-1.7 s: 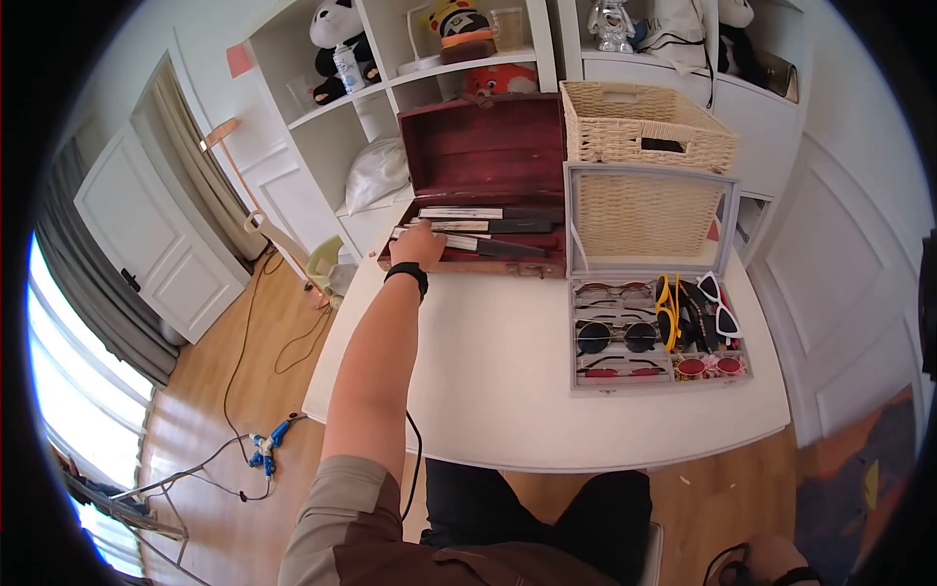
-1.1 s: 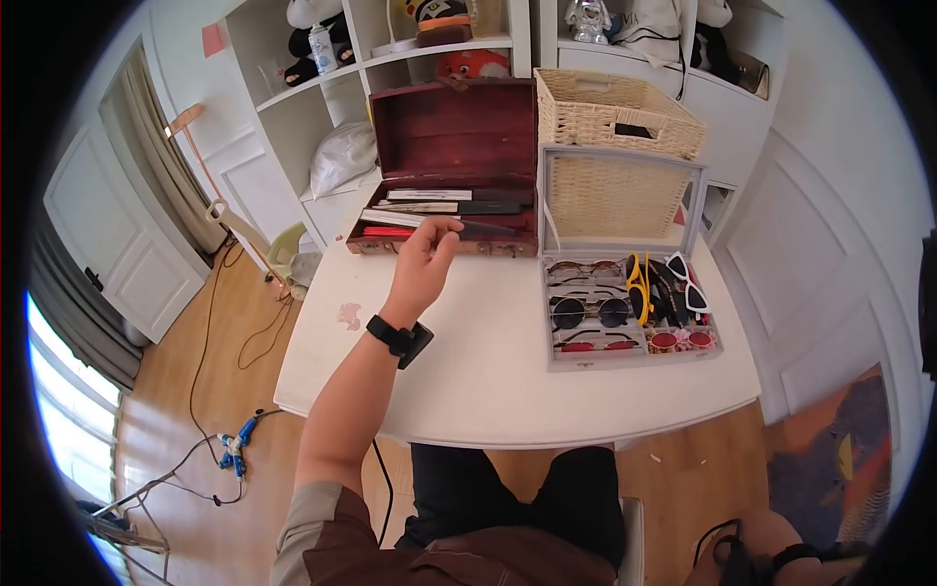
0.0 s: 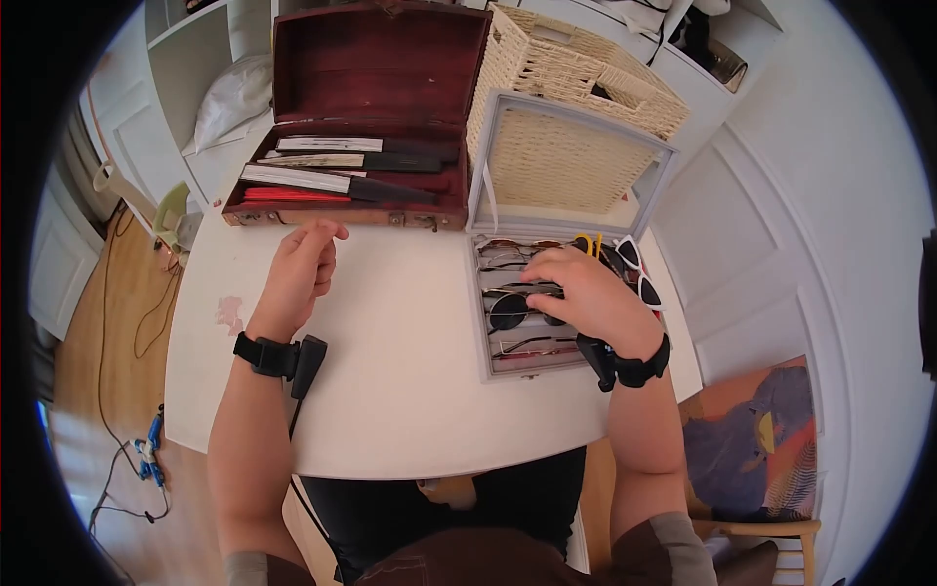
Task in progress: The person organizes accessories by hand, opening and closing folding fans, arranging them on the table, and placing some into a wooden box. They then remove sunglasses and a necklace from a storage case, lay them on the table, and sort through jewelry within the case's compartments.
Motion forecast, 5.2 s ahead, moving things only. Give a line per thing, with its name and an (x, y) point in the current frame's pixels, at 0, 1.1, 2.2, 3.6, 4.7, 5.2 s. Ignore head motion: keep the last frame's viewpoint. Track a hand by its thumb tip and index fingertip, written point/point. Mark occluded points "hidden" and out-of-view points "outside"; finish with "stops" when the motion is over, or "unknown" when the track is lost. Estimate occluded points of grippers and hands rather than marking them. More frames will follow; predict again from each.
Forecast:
round dark sunglasses: (524, 311) (528, 311) (482, 340) (452, 338) (398, 289) (389, 283)
right hand: (532, 302)/(529, 282) (540, 317)/(544, 309) (502, 342)/(501, 332) (485, 346)/(470, 336) (543, 301)/(543, 284) (540, 291)/(539, 286)

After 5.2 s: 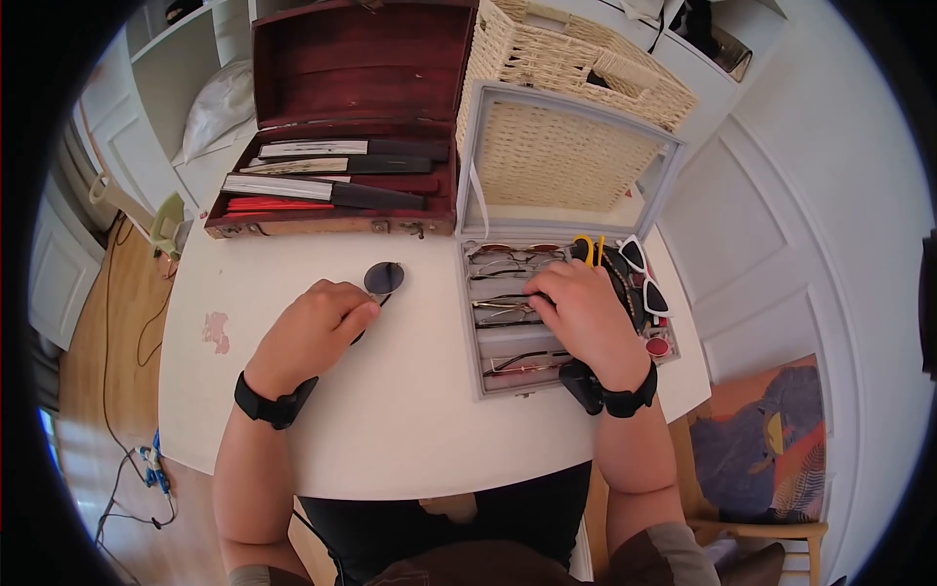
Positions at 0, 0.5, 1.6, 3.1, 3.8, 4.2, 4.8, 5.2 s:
square gold-rimmed sunglasses: (512, 305) (515, 273) (527, 271) (413, 314) (435, 327) (445, 341) (444, 342) (434, 335)
left hand: (371, 311)/(366, 315) (370, 313)/(367, 308) (372, 307)/(372, 286) (428, 373)/(425, 333) (414, 380)/(439, 362) (419, 397)/(452, 380) (423, 406)/(456, 383) (418, 395)/(453, 373)
right hand: (535, 301)/(534, 296) (539, 281)/(538, 275) (550, 280)/(543, 270) (467, 376)/(434, 329) (476, 347)/(476, 329) (463, 352)/(465, 333) (463, 346)/(465, 337) (471, 340)/(480, 337)

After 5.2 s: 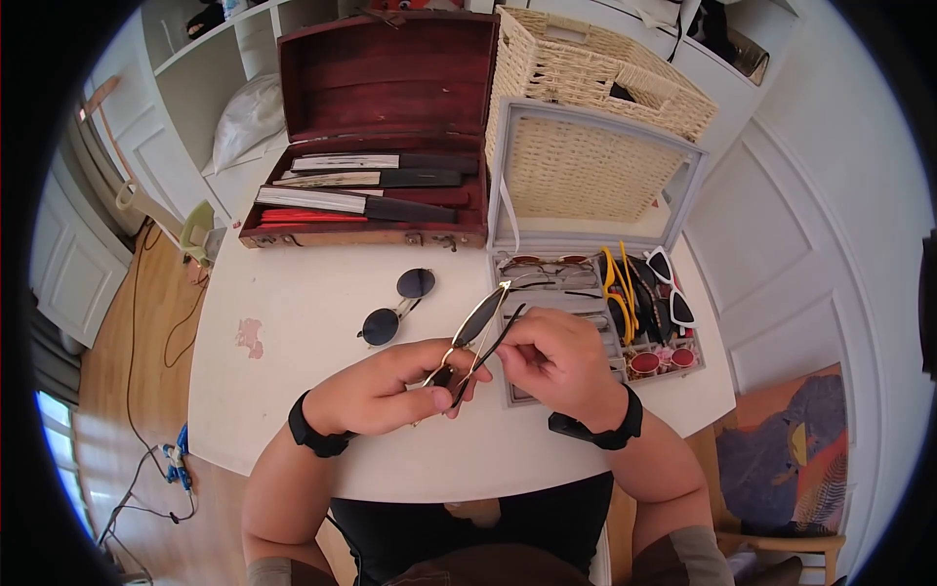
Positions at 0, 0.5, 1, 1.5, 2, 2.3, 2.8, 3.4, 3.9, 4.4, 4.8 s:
round dark sunglasses: (398, 305) (398, 305) (398, 305) (398, 305) (398, 305) (398, 305) (390, 291) (374, 284) stops
square gold-rimmed sunglasses: (467, 346) (446, 315) (439, 306) (450, 322) (449, 328) (449, 328) (425, 312) (407, 299) stops
clear wire-frame glasses: (550, 287) (550, 287) (550, 287) (550, 287) (546, 283) (545, 283) (546, 283) (550, 275) (536, 281) (481, 324) (459, 345)
left hand: (449, 401)/(484, 381) (440, 369)/(472, 347) (442, 350)/(448, 330) (447, 362)/(443, 337) (442, 368)/(436, 341) (440, 366)/(437, 336) (422, 349)/(418, 323) (407, 333)/(400, 308) (406, 328)/(396, 306) (411, 311)/(422, 298) (439, 340)/(461, 315)
right hand: (501, 350)/(510, 347) (515, 344)/(524, 342) (522, 435)/(531, 428) (582, 285)/(581, 283) (584, 299)/(579, 285) (579, 300)/(577, 295) (570, 309)/(574, 309) (576, 290)/(578, 294) (568, 295)/(568, 296) (533, 336)/(531, 321) (502, 361)/(497, 337)

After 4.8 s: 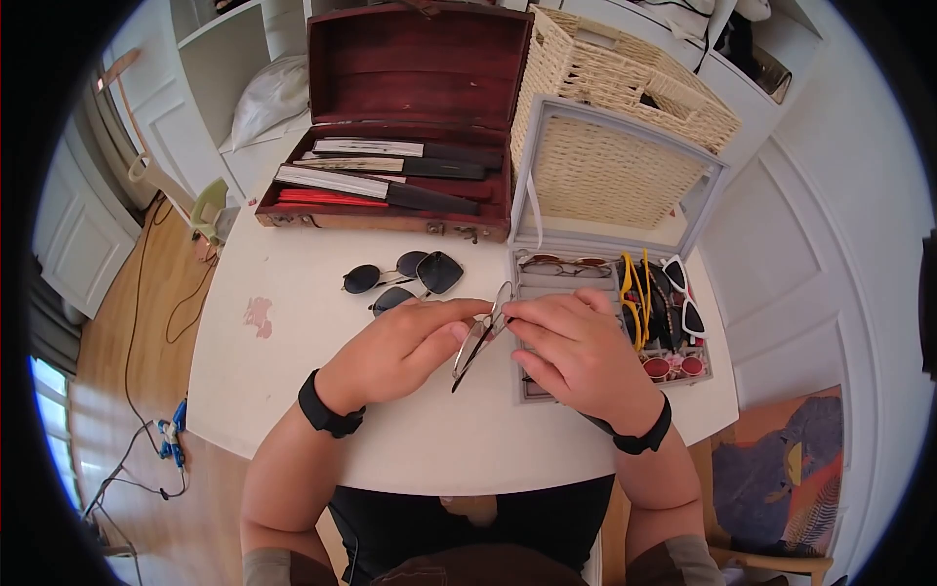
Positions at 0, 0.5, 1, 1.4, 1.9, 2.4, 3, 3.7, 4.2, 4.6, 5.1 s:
clear wire-frame glasses: (482, 335) (472, 314) (474, 314) (470, 313) (469, 306) (470, 300) stops
round clear wire-frame glasses: (569, 324) (569, 324) (569, 324) (562, 325) (561, 322) (564, 306) (524, 355) (488, 369) (464, 403) (459, 404) (466, 371)
left hand: (460, 329)/(482, 307) (478, 367)/(487, 289) (463, 366)/(480, 303) (452, 360)/(475, 302) (447, 354)/(470, 302) (444, 355)/(466, 300) (444, 349)/(464, 302) (446, 317)/(458, 311) (440, 312)/(447, 306) stops
right hand: (521, 356)/(518, 331) (511, 371)/(507, 332) (593, 305)/(595, 299) (581, 334)/(583, 322) (583, 330)/(581, 320) (583, 312)/(587, 301) (546, 344)/(549, 339) (521, 372)/(508, 359) (490, 406)/(474, 399) (488, 405)/(473, 398) (496, 376)/(489, 371)

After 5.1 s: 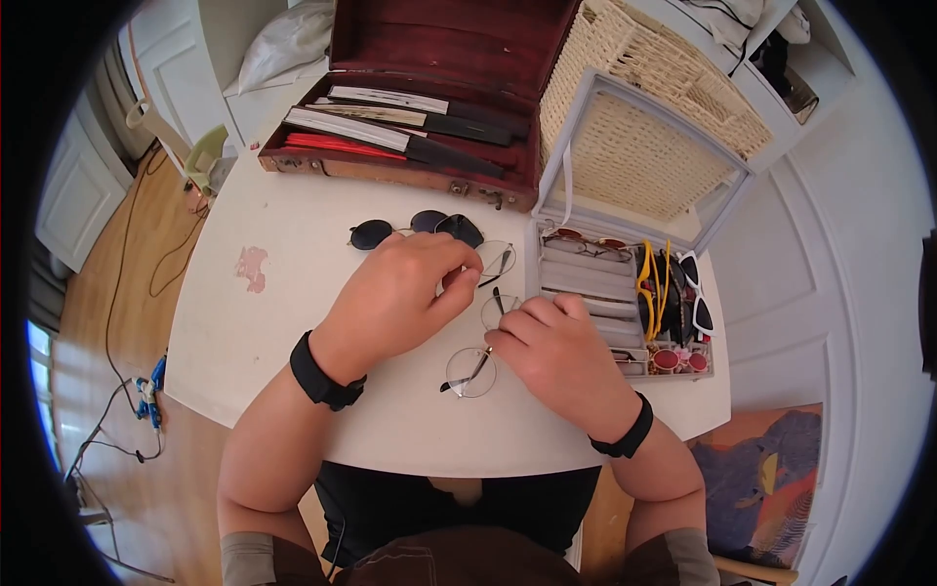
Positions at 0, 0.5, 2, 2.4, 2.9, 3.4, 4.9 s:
round clear wire-frame glasses: (483, 344) (498, 341) (493, 326) (488, 328) (493, 322) (493, 308) (496, 307)
left hand: (464, 278)/(468, 272) (487, 388)/(505, 354) (483, 342)/(499, 323) (467, 315)/(475, 292) (486, 365)/(499, 339) (484, 358)/(494, 329) (476, 361)/(499, 329)
right hand: (516, 353)/(509, 347) (604, 335)/(609, 317) (593, 343)/(596, 338) stops

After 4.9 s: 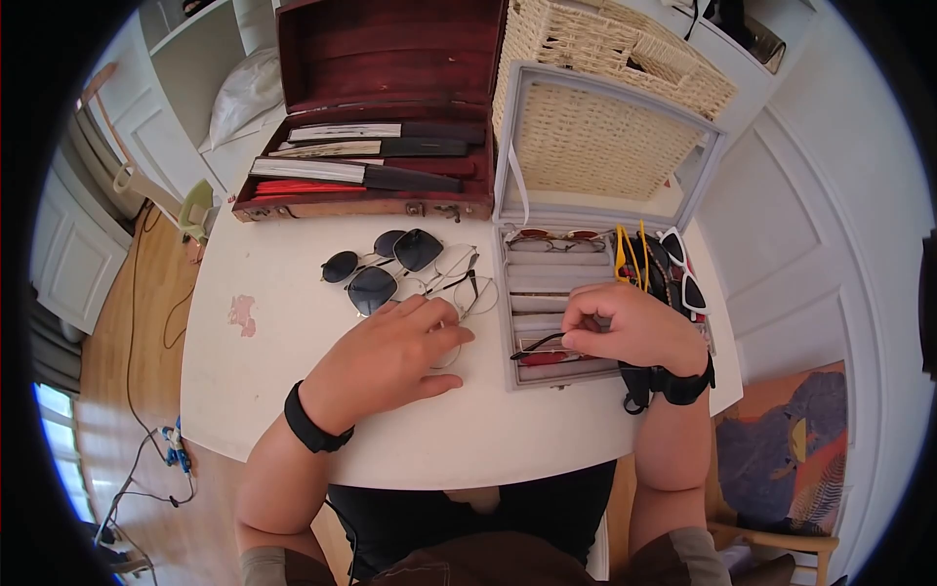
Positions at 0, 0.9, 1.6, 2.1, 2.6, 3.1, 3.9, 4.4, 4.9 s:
round clear wire-frame glasses: (461, 321) (458, 295) (458, 295) (458, 295) (458, 295) (458, 295) (460, 303) (448, 321) (448, 320)
round red-lens sunglasses: (556, 350) (491, 327) (487, 339) (468, 350) (461, 376) (455, 397) (458, 414) (451, 398) (446, 387)
left hand: (447, 376)/(464, 342) (482, 399)/(471, 336) (483, 394)/(487, 333) (462, 402)/(459, 352) (406, 290)/(409, 280) (415, 296)/(412, 294) (443, 363)/(454, 355) (434, 328)/(441, 317) (428, 323)/(436, 314)
right hand: (567, 343)/(572, 338) (522, 326)/(511, 318) (516, 344)/(509, 329) (522, 353)/(493, 292) (503, 359)/(479, 325) (495, 373)/(486, 357) (501, 382)/(479, 368) (493, 378)/(489, 364) (490, 415)/(489, 405)

